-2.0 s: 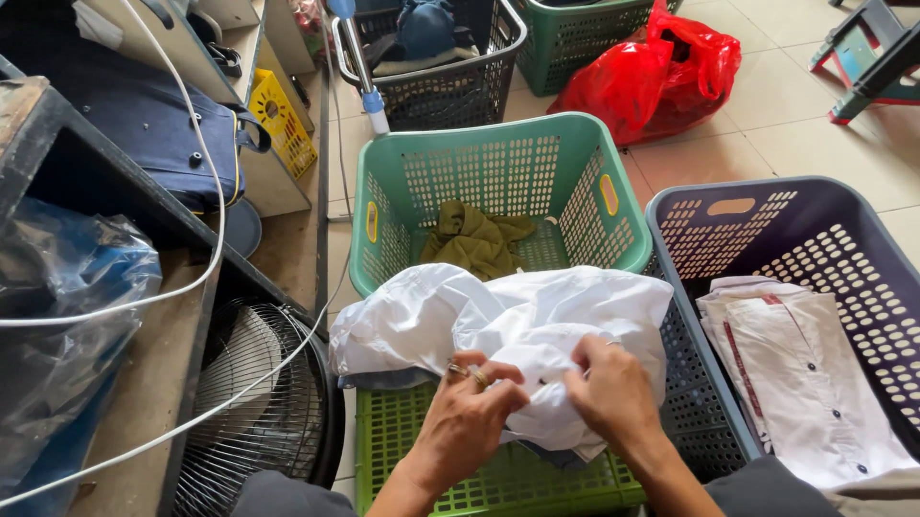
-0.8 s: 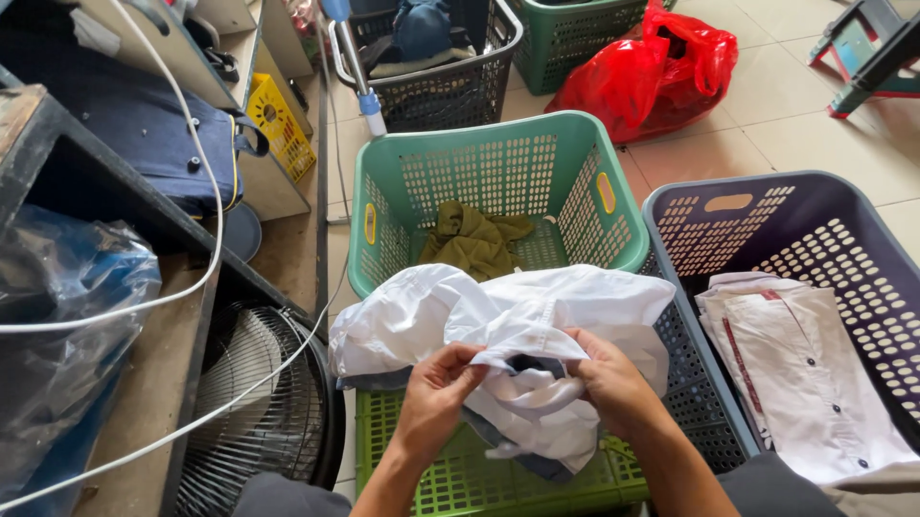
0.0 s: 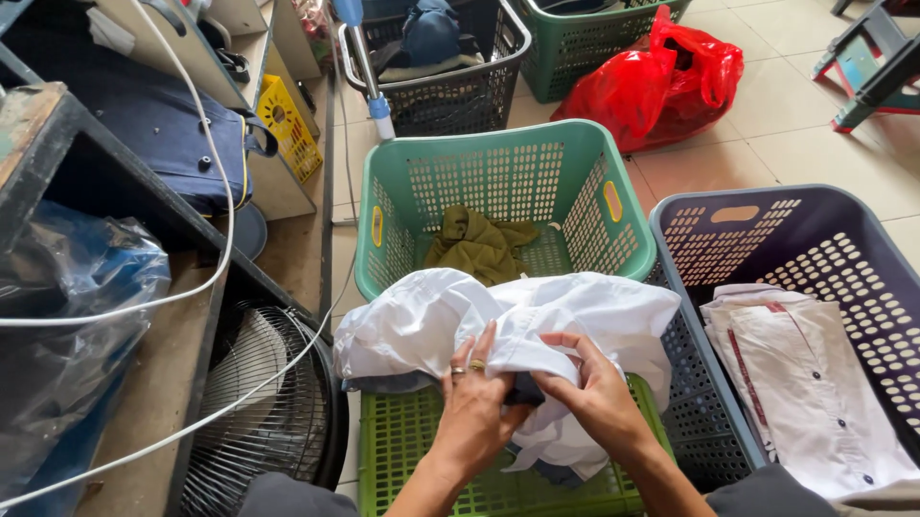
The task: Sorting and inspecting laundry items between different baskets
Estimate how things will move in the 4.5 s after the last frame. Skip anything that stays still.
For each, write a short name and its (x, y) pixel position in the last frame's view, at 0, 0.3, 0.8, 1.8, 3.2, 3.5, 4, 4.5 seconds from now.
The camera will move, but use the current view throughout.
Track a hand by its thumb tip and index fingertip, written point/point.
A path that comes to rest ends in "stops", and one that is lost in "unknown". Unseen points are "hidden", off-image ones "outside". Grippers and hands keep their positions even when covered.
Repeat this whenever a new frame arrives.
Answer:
left hand: (526, 412)/(521, 364) (516, 378)/(526, 368) (427, 349)/(439, 323) (527, 381)/(514, 350) (469, 374)/(473, 387) (494, 371)/(489, 391) (525, 391)/(507, 365) (488, 377)/(496, 361)
right hand: (542, 380)/(542, 341) (565, 350)/(549, 324) (581, 352)/(575, 355) (566, 356)/(552, 351) (585, 419)/(570, 328) (551, 396)/(548, 391) (574, 366)/(556, 371) (547, 377)/(528, 379)

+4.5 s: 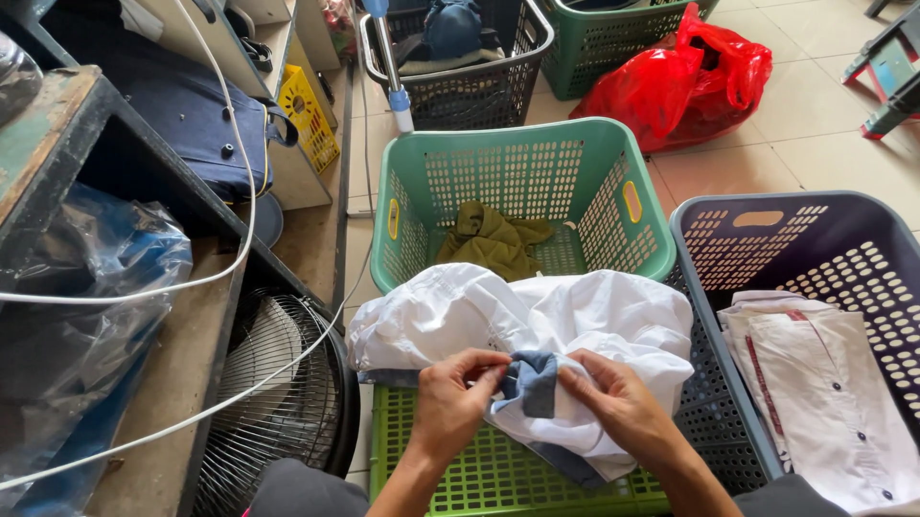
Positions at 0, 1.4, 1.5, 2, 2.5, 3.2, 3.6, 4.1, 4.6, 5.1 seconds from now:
left hand: (502, 373)/(510, 358) (519, 389)/(528, 378) (520, 380)/(527, 369) (538, 386)/(546, 381) (502, 368)/(506, 371) (523, 406)/(527, 389) (491, 370)/(493, 374) (453, 351)/(444, 365) (539, 416)/(540, 368) (470, 347)/(459, 359)
right hand: (561, 376)/(541, 377) (559, 376)/(554, 381) (555, 382)/(552, 378) (551, 383)/(552, 370) (537, 407)/(528, 392) (567, 365)/(552, 386) (588, 347)/(567, 358) (571, 401)/(573, 359) (582, 368)/(555, 363) (529, 431)/(546, 387)

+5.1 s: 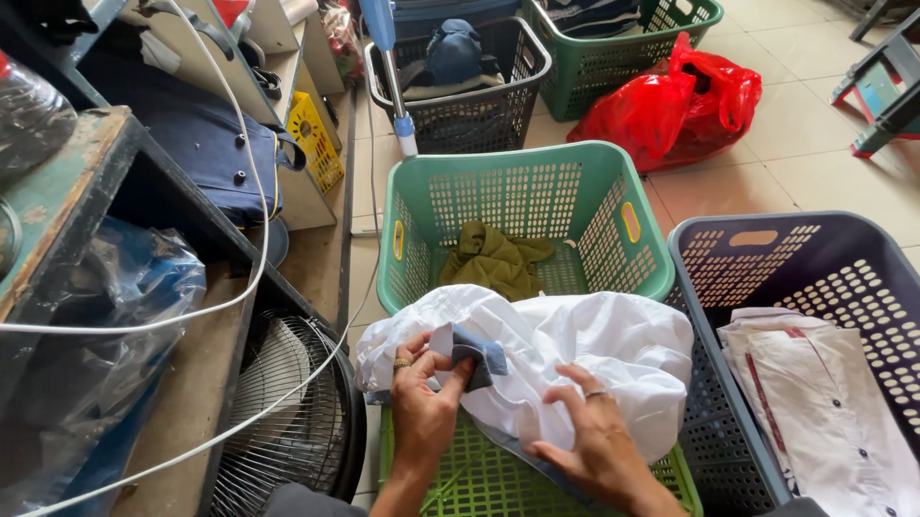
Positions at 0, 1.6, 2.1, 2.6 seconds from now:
white shirt with blue trim: (535, 362) (609, 390) (573, 413) (542, 434)
left hand: (472, 367)/(461, 378) (493, 413)/(490, 404) unknown

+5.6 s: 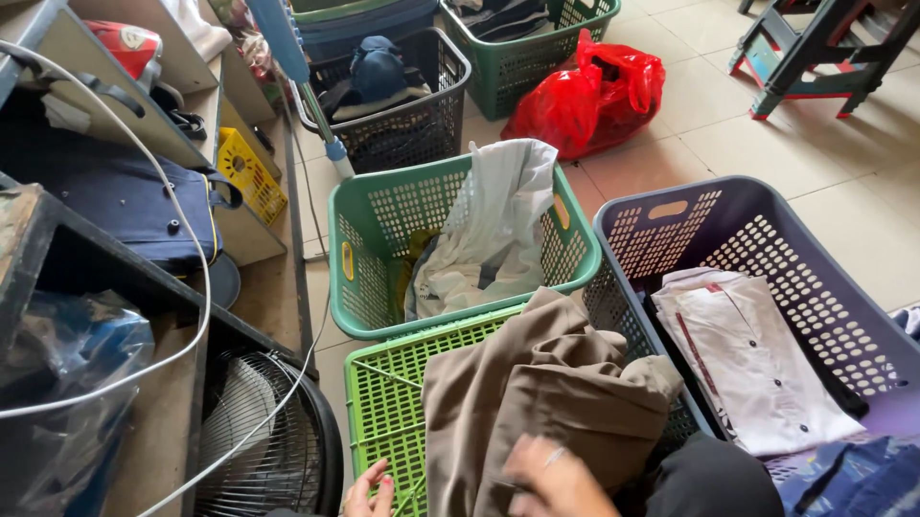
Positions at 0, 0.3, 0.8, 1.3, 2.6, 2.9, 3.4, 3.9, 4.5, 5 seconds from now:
brown trousers: (539, 402) (534, 409) (539, 300) (503, 374) (480, 426) (485, 416) (488, 429) (492, 428) (488, 418) (495, 420)
left hand: (389, 483)/(383, 467) (412, 490)/(406, 472) (406, 494)/(406, 479) (408, 494)/(408, 478) outside/(385, 478) (426, 430)/(409, 386) (470, 466)/(468, 460) (416, 460)/(380, 435) (465, 496)/(468, 459) (454, 494)/(458, 489)

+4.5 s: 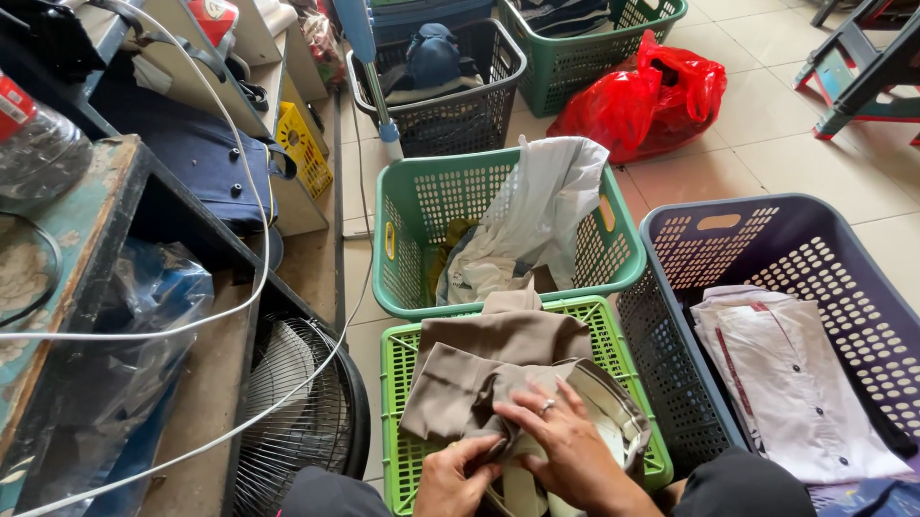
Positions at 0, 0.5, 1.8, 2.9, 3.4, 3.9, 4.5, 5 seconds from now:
brown trousers: (517, 402) (523, 406) (510, 397) (491, 409) (534, 429) (507, 422) (543, 405) (530, 407)
left hand: (491, 472)/(497, 438) (479, 469)/(484, 465) (522, 430)/(522, 404) (441, 451)/(450, 433) (437, 402)/(459, 387) (516, 447)/(515, 445) (428, 394)/(429, 401) (480, 421)/(476, 424)
right hand: (527, 456)/(508, 409) (527, 466)/(509, 458) (555, 431)/(586, 378) (533, 439)/(530, 439) (655, 406)/(639, 414) (605, 430)/(619, 410) (668, 386)/(692, 338) (525, 461)/(524, 459)

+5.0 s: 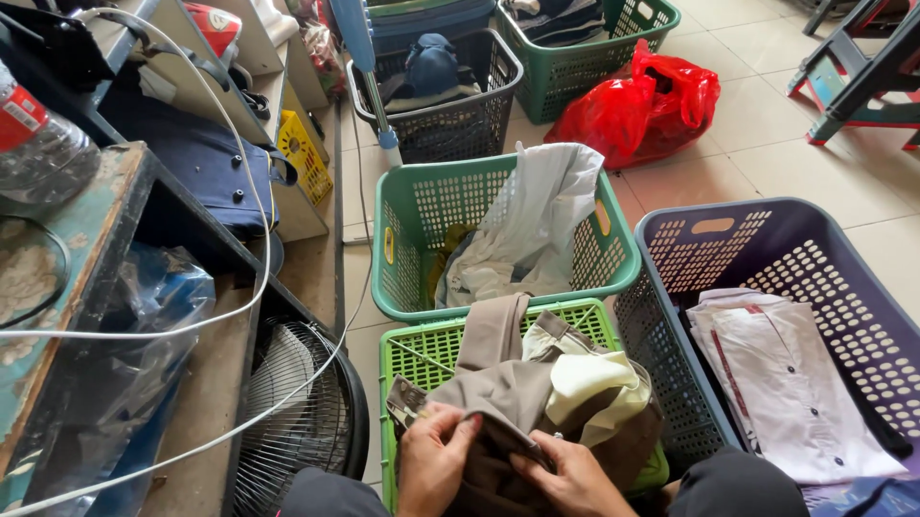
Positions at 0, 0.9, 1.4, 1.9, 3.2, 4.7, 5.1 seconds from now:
brown trousers: (525, 409) (518, 418) (516, 415) (505, 429) (515, 416) (530, 406) (532, 407)
left hand: (475, 424)/(471, 427) (517, 462)/(509, 459) (471, 460)/(463, 435) (322, 480)/(319, 479) (485, 475)/(486, 478) (485, 460)/(478, 451) (461, 458)/(468, 438)
right hand: (520, 463)/(519, 462) (585, 422)/(562, 409) (563, 469)/(571, 410) (637, 386)/(643, 398) (557, 456)/(517, 458) (560, 442)/(550, 444) (553, 449)/(540, 443)

